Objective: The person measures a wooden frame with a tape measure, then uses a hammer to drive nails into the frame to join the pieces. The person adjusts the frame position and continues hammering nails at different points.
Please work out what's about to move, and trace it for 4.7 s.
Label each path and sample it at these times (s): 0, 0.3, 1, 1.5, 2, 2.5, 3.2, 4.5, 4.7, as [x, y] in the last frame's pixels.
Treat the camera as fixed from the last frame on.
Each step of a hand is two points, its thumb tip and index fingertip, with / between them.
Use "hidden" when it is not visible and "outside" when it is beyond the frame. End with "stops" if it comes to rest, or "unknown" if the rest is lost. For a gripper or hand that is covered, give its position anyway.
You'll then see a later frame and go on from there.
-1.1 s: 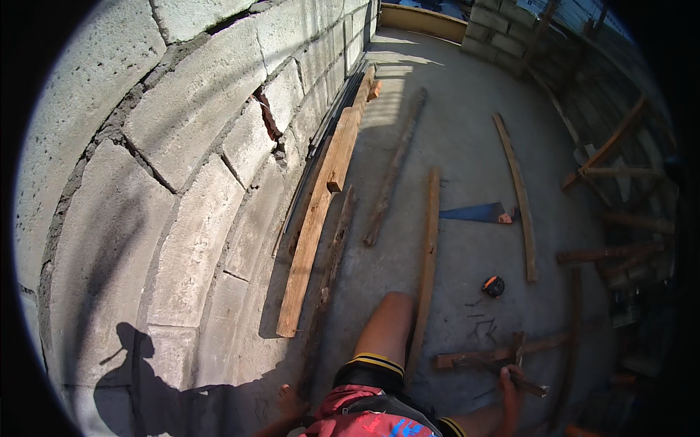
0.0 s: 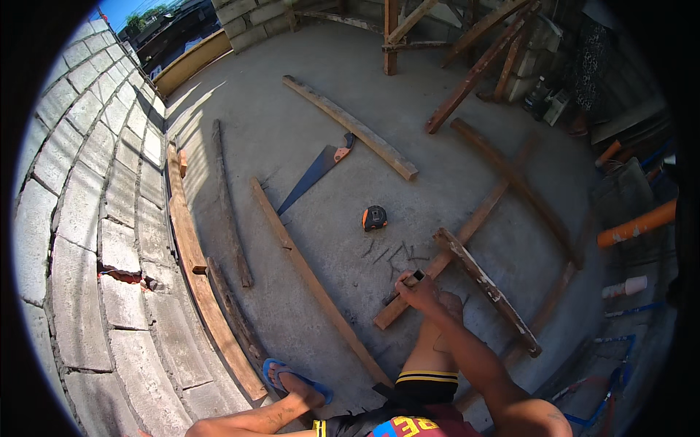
metal-handled hammer: [410, 282] [400, 292] [414, 284] [440, 309] [470, 418] outside stops
dark gray weathered plank: hidden [541, 392] [541, 392] [541, 392] [541, 392] [541, 392] [548, 390] [362, 243] [337, 225]
long light wood strip with nails: [314, 284] [314, 284] [339, 329] [327, 295] [395, 361] [395, 361] [395, 361] [311, 243] [302, 261]
left hand: [258, 372]/[240, 362] [298, 364]/[291, 352] [310, 303]/[327, 298] [326, 308]/[339, 301] [374, 298]/[391, 274] unknown
right hand: [398, 284]/[401, 284] [393, 293]/[396, 288] [403, 275]/[406, 275] [429, 295]/[434, 293] [471, 409]/[473, 411] [455, 408]/[477, 414] [501, 411]/[517, 423] [361, 344]/[392, 325] [334, 299]/[366, 281]

